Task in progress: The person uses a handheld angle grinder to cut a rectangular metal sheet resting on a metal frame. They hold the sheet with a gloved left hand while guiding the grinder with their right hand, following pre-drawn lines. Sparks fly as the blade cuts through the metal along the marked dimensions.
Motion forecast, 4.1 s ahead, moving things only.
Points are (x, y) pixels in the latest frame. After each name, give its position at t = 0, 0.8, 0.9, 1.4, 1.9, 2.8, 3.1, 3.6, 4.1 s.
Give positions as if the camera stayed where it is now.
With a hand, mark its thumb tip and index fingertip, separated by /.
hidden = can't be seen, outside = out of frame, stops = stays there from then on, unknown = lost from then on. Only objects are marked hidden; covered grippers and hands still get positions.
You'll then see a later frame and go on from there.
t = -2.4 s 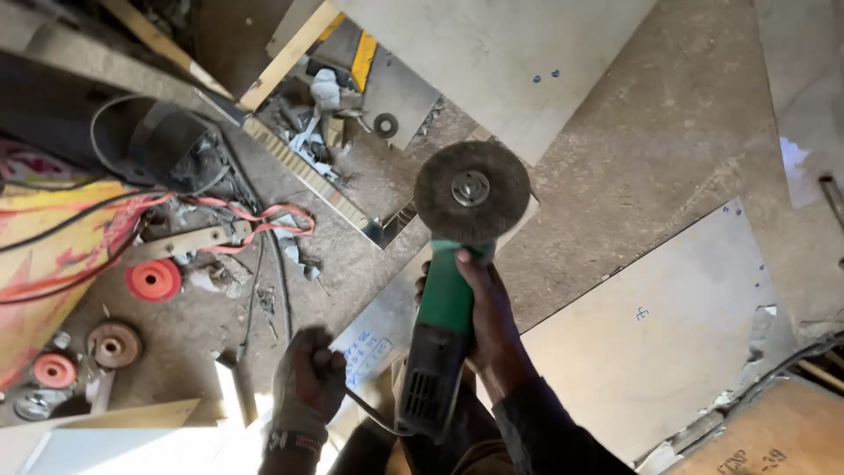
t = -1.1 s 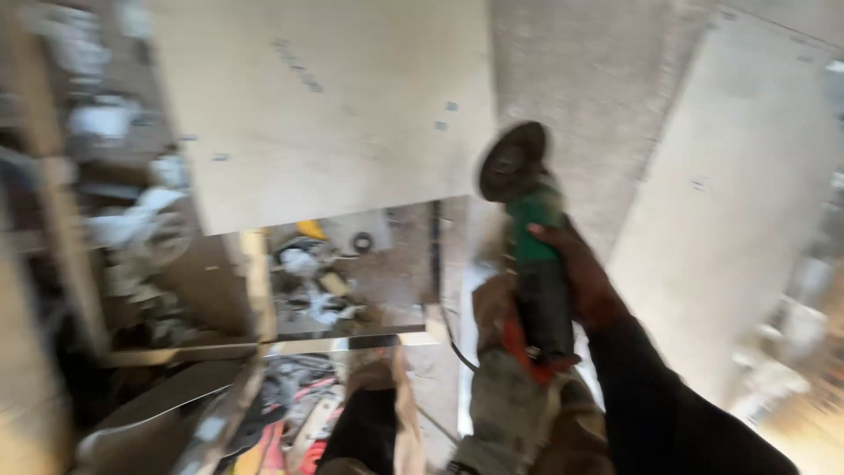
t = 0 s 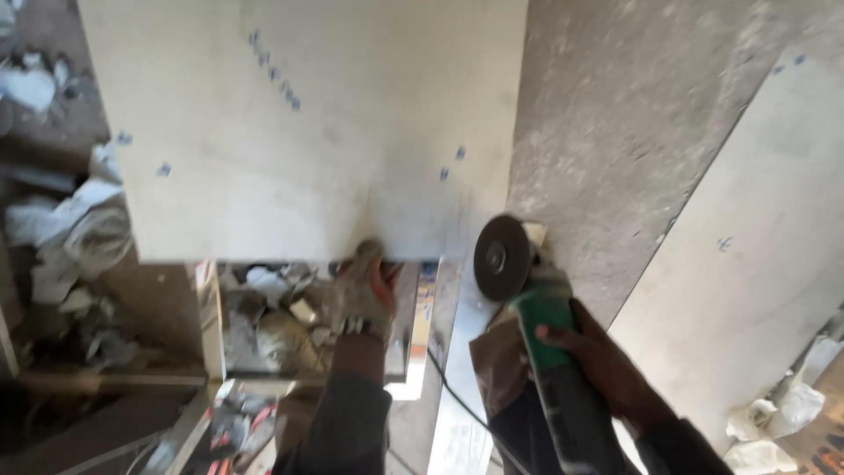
green angle grinder: (547, 330) (527, 368) (525, 375) (510, 377) (505, 379) (496, 381) (496, 375) (502, 367) (506, 389)
rectangular metal sheet with blue dimension markings: (314, 119) (311, 159) (315, 162) (325, 150) stops
left hand: (400, 264)/(383, 250) (375, 276)/(379, 264) (373, 286)/(377, 274) (405, 268)/(401, 226) (402, 268)/(398, 225) (349, 254)/(350, 226) (340, 237)/(373, 215) (350, 243)/(360, 213) (353, 233)/(359, 203)
right hand: (540, 326)/(537, 307) (515, 369)/(525, 323) (513, 375)/(518, 330) (493, 381)/(519, 332) (470, 384)/(511, 332) (472, 384)/(491, 341) (480, 379)/(497, 334) (489, 372)/(502, 334) (490, 396)/(526, 343)

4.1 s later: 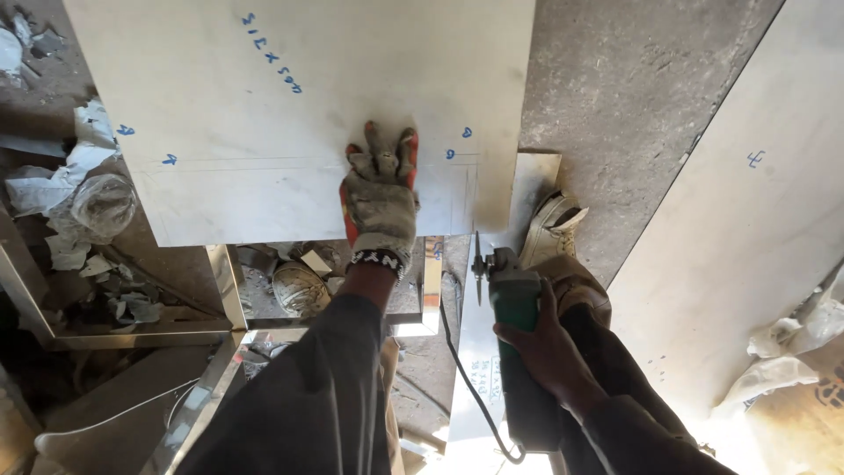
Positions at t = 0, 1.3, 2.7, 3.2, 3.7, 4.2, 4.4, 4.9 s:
green angle grinder: (517, 319) (536, 299) (534, 285) (541, 279) (540, 277) (537, 269) (537, 267) (541, 262)
left hand: (349, 173)/(352, 140) (444, 187)/(420, 134) (463, 180)/(432, 130) (453, 194)/(437, 155) (453, 200)/(437, 152) (471, 195)/(434, 147) (478, 201)/(441, 162) (472, 200)/(440, 165)
right hand: (500, 326)/(537, 274) (523, 308)/(561, 265) (521, 294)/(560, 250) (528, 290)/(568, 244) (529, 291)/(568, 245) (526, 283)/(566, 240) (523, 282)/(566, 238) (527, 276)/(570, 232)

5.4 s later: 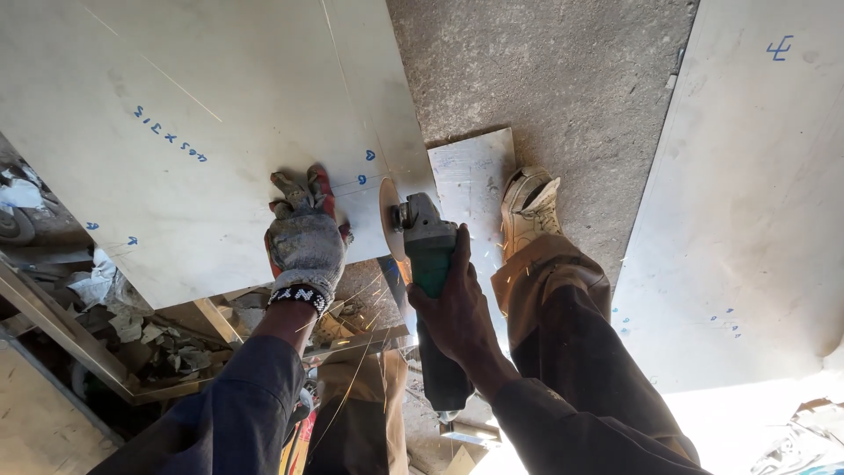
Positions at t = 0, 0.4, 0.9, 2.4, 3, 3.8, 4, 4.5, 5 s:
green angle grinder: (431, 269) (429, 263) (426, 256) (424, 243) (422, 235) (417, 230) (422, 229) (412, 213) (414, 208)
left hand: (355, 226)/(320, 197) (352, 228)/(321, 196) (361, 212)/(315, 189) (356, 202)/(321, 163) (358, 203)/(331, 168) (354, 207)/(311, 150) (352, 201)/(318, 146) (327, 187)/(314, 113) (340, 196)/(323, 125)
right hand: (415, 291)/(465, 228) (412, 287)/(464, 223) (410, 279)/(461, 214) (406, 266)/(460, 203) (403, 257)/(459, 192) (397, 249)/(454, 181) (402, 250)/(457, 183) (392, 237)/(453, 166) (393, 233)/(453, 164)

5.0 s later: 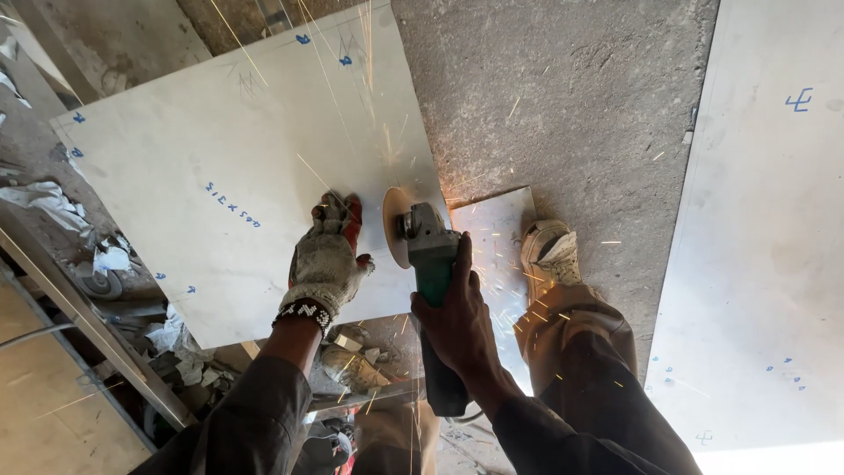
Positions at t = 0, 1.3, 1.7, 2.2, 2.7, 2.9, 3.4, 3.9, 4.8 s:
green angle grinder: (434, 278) (432, 266) (425, 253) (424, 249) (424, 241) (423, 240) (420, 233) (421, 231) (419, 211)
left hand: (371, 261)/(356, 201) (348, 230)/(339, 165) (346, 226)/(340, 163) (350, 226)/(343, 165) (351, 226)/(343, 163) (352, 228)/(343, 164) (354, 225)/(344, 162) (351, 190)/(326, 113) (345, 177)/(325, 107)
right hand: (416, 302)/(469, 237) (414, 288)/(467, 227) (405, 277)/(462, 213) (405, 270)/(463, 208) (403, 267)/(462, 202) (406, 264)/(463, 200) (401, 258)/(459, 194) (403, 252)/(462, 188) (400, 235)/(458, 172)

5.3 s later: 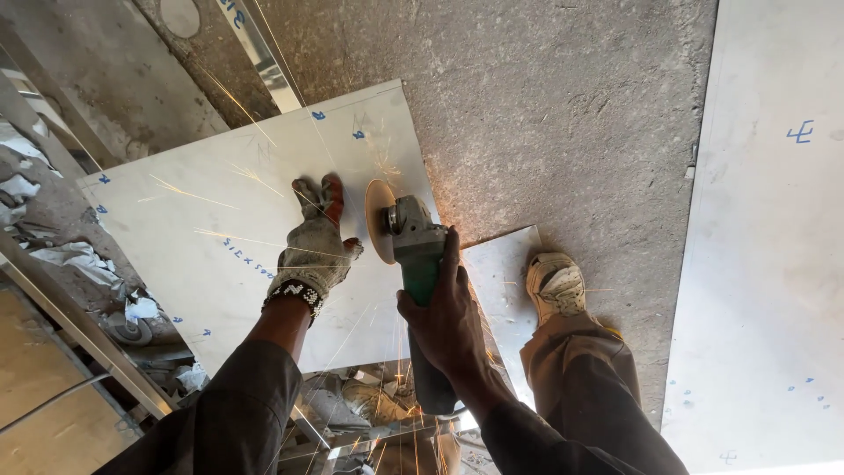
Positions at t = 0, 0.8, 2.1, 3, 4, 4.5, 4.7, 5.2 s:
green angle grinder: (419, 270) (415, 259) (411, 242) (410, 233) (413, 224) (412, 220) (406, 211) (404, 201)
left hand: (359, 246)/(332, 180) (357, 243)/(334, 194) (361, 241)/(336, 186) (356, 241)/(331, 179) (358, 242)/(333, 187) (361, 239)/(330, 198) (360, 237)/(336, 179) (356, 236)/(333, 178)
right hand: (402, 298)/(454, 229) (398, 287)/(452, 217) (393, 268)/(448, 200) (393, 260)/(448, 192) (394, 252)/(448, 184) (393, 247)/(448, 179) (386, 240)/(444, 172) (384, 235)/(444, 165)

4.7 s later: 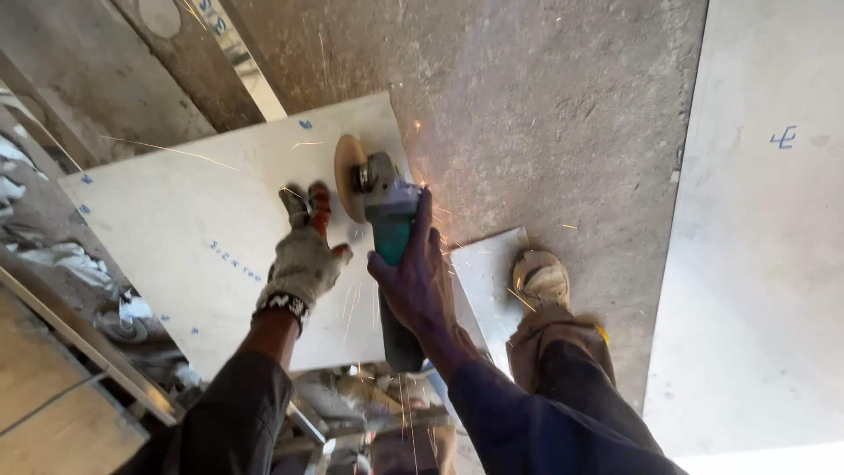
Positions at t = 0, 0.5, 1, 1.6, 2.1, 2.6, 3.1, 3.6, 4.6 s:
green angle grinder: (392, 232) (390, 224) (393, 228) (394, 223) (383, 209) (382, 206) (383, 207) (387, 212) (395, 195)
right hand: (372, 262)/(430, 194) (370, 257)/(429, 187) (372, 255)/(429, 185) (373, 251)/(430, 182) (362, 240)/(421, 168) (361, 237)/(421, 163) (363, 239)/(421, 164) (365, 241)/(423, 168) (377, 217)/(427, 147)

